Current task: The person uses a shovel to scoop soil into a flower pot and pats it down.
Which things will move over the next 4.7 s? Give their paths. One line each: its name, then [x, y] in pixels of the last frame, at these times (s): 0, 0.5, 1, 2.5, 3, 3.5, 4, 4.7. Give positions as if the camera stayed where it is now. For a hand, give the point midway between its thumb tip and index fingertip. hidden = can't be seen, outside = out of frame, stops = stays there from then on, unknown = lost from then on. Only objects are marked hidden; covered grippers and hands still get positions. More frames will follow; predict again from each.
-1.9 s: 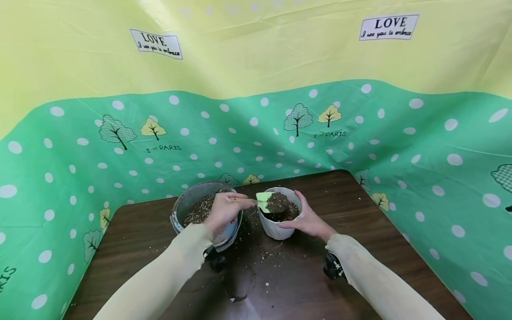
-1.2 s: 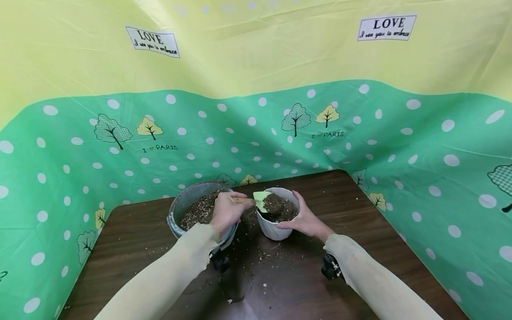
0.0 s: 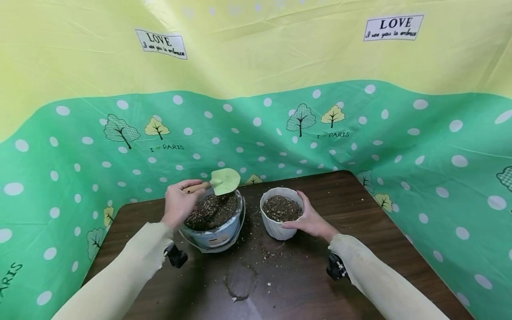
small green shovel with wooden handle: [216, 183] [194, 190] [195, 193] [197, 206] [194, 198] [214, 193] [246, 195] [266, 202]
left hand: [211, 186] [190, 192] [196, 197] [196, 205] [188, 201] [206, 194] [241, 194] [269, 200]

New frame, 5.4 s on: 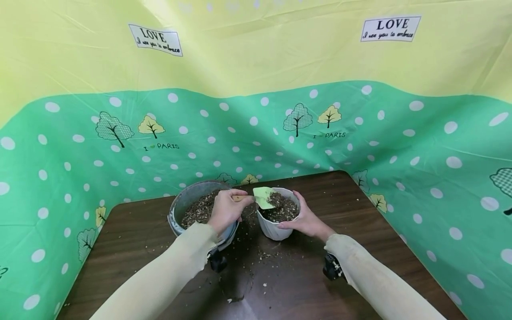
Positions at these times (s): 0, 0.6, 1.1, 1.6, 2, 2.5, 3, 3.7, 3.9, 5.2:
small green shovel with wooden handle: [257, 198] [244, 190] [209, 182] [189, 192] [185, 195] [191, 201] [187, 207] [182, 216] [183, 217] [189, 223]
left hand: [260, 196] [242, 193] [203, 185] [183, 193] [181, 197] [187, 201] [186, 204] [180, 200] [182, 203] [187, 214]

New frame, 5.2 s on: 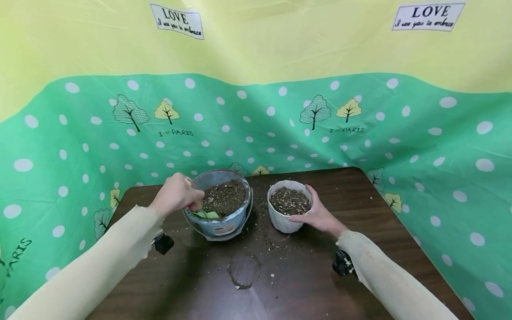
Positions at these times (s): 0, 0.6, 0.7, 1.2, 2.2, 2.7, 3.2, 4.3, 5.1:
small green shovel with wooden handle: [203, 212] [199, 214] [198, 206] [197, 195] [205, 203] [196, 200] [189, 190] [198, 195] [252, 184]
left hand: [201, 203] [201, 207] [199, 202] [195, 190] [199, 196] [195, 192] [190, 191] [193, 195] [247, 183]

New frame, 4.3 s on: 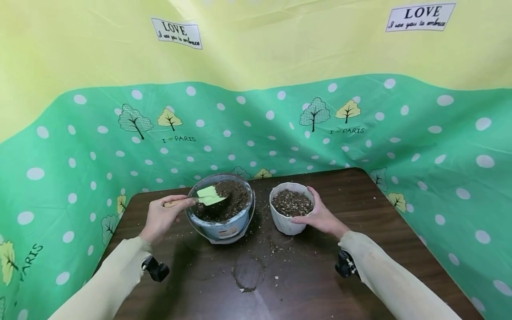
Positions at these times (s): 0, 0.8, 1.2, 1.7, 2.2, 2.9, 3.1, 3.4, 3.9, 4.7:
small green shovel with wooden handle: [201, 198] [253, 185] [271, 191] [274, 193] [250, 184] [193, 184] [191, 186] [199, 200] [202, 206] [208, 195]
left hand: [196, 198] [248, 185] [269, 188] [276, 192] [248, 183] [192, 181] [190, 185] [199, 197] [202, 202] [201, 192]

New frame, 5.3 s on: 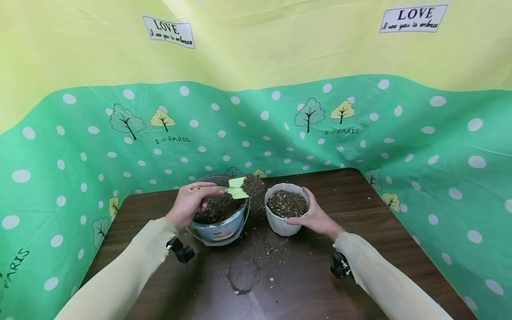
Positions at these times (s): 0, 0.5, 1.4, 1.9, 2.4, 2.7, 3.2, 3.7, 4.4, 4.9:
small green shovel with wooden handle: [231, 189] [251, 194] [260, 191] [276, 191] [279, 190] [276, 193] [249, 187] [202, 180] [191, 188] [198, 200]
left hand: [225, 186] [248, 191] [262, 188] [278, 188] [280, 189] [278, 191] [246, 185] [198, 180] [189, 189] [195, 202]

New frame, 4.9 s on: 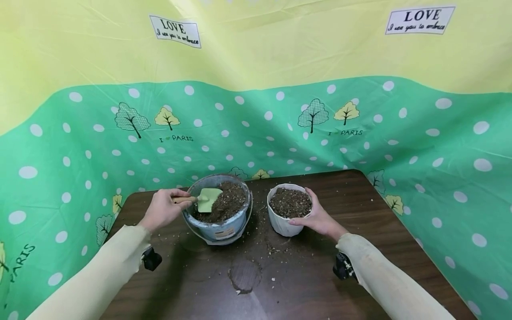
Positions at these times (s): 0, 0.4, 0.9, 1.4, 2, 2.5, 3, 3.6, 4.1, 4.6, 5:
small green shovel with wooden handle: [201, 199] [205, 209] [207, 211] [204, 203] [214, 189] [246, 187] [261, 191] [265, 194] [273, 197] [274, 190] [247, 183]
left hand: [198, 201] [205, 208] [209, 211] [202, 204] [212, 190] [242, 188] [260, 191] [264, 195] [270, 199] [269, 192] [241, 184]

